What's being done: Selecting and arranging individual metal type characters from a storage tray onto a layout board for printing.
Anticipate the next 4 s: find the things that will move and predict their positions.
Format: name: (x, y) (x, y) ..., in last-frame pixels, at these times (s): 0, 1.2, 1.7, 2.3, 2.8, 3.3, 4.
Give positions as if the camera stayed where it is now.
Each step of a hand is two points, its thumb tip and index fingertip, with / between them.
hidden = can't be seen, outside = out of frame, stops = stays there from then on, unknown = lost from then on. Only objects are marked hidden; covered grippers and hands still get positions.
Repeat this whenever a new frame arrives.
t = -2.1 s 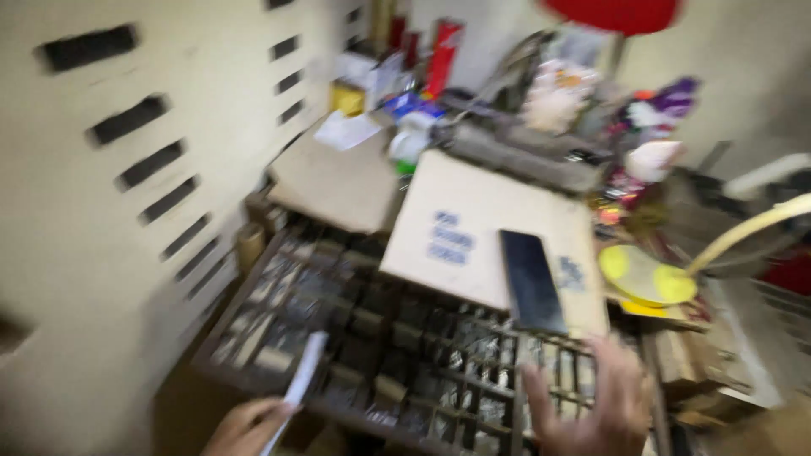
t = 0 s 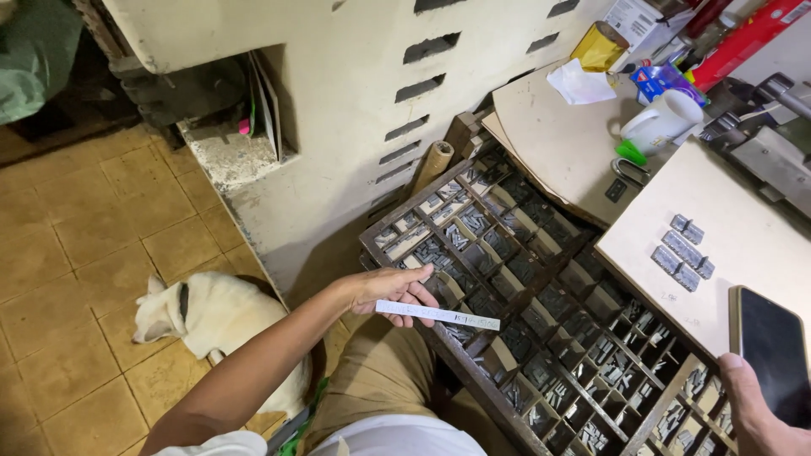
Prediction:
white paper strip with handwriting: (437, 314) (464, 301) (463, 279) (492, 275) stops
small block of set metal type: (687, 229) (687, 229) (687, 229) (687, 229) (680, 229) (695, 206) (696, 203)
left hand: (431, 268)/(438, 312) (434, 292)/(437, 289) (435, 283)/(443, 261) (543, 203)/(580, 201) (638, 210)/(650, 228) (656, 189)/(676, 200) (691, 205)/(710, 180)
right hand: (721, 353)/(725, 387) (711, 356)/outside (699, 397)/outside (750, 290)/(742, 269) (701, 243)/(693, 229) (720, 222)/(711, 208) (700, 218)/(717, 171)

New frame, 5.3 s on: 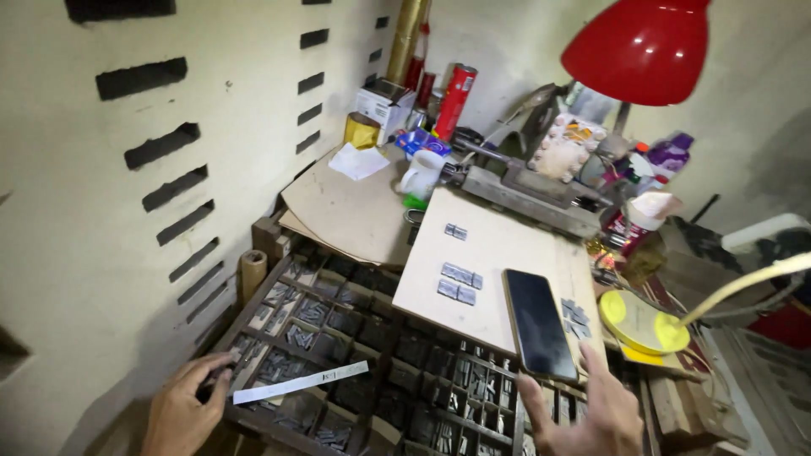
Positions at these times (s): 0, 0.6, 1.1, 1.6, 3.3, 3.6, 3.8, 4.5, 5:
black smartphone: (540, 323) (588, 377) (554, 430) outside hidden hidden outside outside outside
left hand: (228, 374)/(235, 358) (249, 400)/(250, 377) (259, 397)/(253, 363) (253, 408)/(246, 378) (255, 399)/(245, 373) (246, 406)/(236, 377) (249, 405)/(228, 381) (239, 394)/(239, 383) (237, 398)/(237, 382)
right hand: (527, 380)/(587, 345) (579, 415)/(655, 388) unknown

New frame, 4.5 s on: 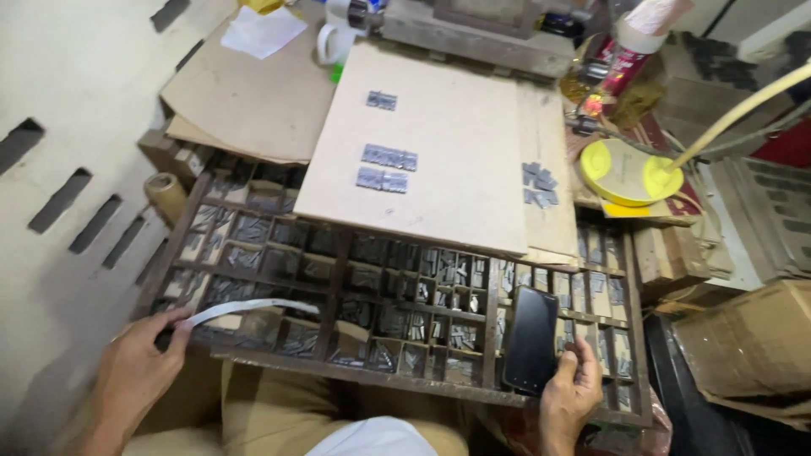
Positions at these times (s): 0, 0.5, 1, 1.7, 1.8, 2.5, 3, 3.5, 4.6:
white paper strip with handwriting: (247, 305) (245, 309) (293, 316) (305, 321) stops
left hand: (187, 324)/(190, 312) (187, 328)/(186, 312) (224, 328)/(238, 317) (241, 321)/(243, 312) stops
right hand: (574, 354)/(578, 337) (573, 355)/(577, 337) (572, 357)/(574, 336) (522, 349)/(554, 332) (519, 350)/(558, 333) (546, 358)/(557, 341) (524, 362)/(558, 332) (519, 402)/(515, 384) (545, 397)/(535, 377)

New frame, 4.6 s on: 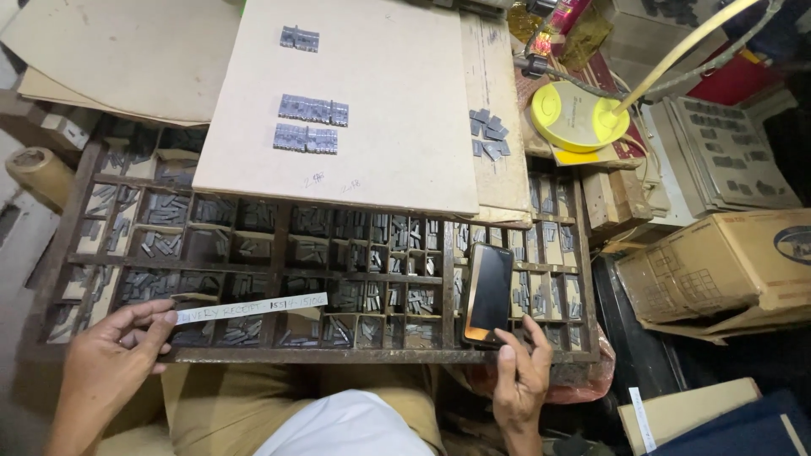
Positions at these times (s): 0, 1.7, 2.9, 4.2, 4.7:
left hand: (171, 315)/(173, 305) (153, 313)/(175, 302) (140, 300)/(166, 305) stops
right hand: (507, 352)/(496, 333) (470, 334)/(508, 309) (509, 316)/(515, 299) (520, 306)/(518, 294) (498, 300)/(499, 293)

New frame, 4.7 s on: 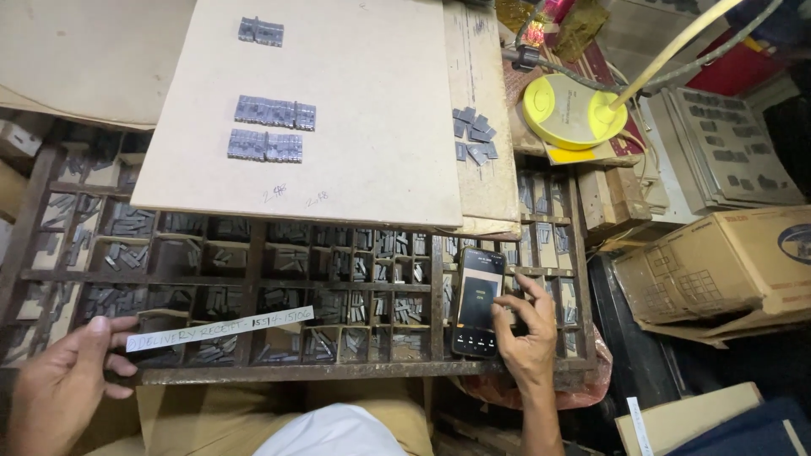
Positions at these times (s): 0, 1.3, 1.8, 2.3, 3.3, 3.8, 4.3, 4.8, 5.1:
black smartphone: (478, 304) (459, 316) stops
metal type piece: hidden hidden hidden hidden hidden (306, 362) (309, 371) (278, 428) hidden
left hand: (103, 320)/(134, 323) (113, 335)/(138, 316) (43, 352)/(70, 345) (108, 367)/(105, 350) (156, 322)/(165, 306) (194, 407)/(208, 390) (246, 422)/(243, 399) (281, 435)/(281, 402) (240, 432)/(250, 409)
right hand: (495, 309)/(496, 302) (523, 310)/(533, 288) unknown

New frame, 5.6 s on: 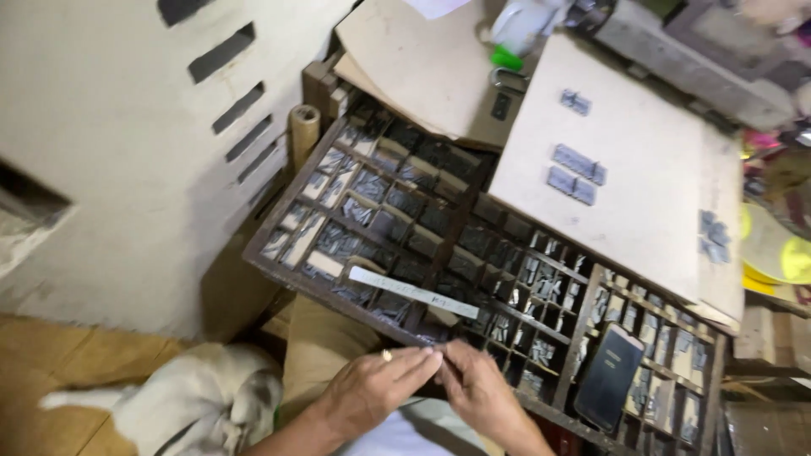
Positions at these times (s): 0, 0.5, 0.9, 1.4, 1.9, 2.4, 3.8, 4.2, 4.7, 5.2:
metal type piece: hidden hidden hidden hidden (477, 332) (473, 355) hidden hidden hidden hidden
left hand: (411, 374)/(436, 357) (427, 370)/(439, 346) (399, 351)/(404, 340) (417, 359)/(419, 327) (423, 360)/(427, 347) (453, 372)/(456, 344) (410, 356)/(420, 341) (397, 344)/(402, 328) (399, 356)/(404, 338) (402, 330)/(397, 311)
right hand: (436, 361)/(431, 364) (447, 362)/(444, 375) (523, 301)/(516, 295) (494, 285)/(489, 292) (492, 328)/(488, 325) (484, 364)/(479, 353) (396, 235)/(400, 231) (395, 236)/(397, 237) (400, 234)/(403, 240) (427, 299)/(425, 284)

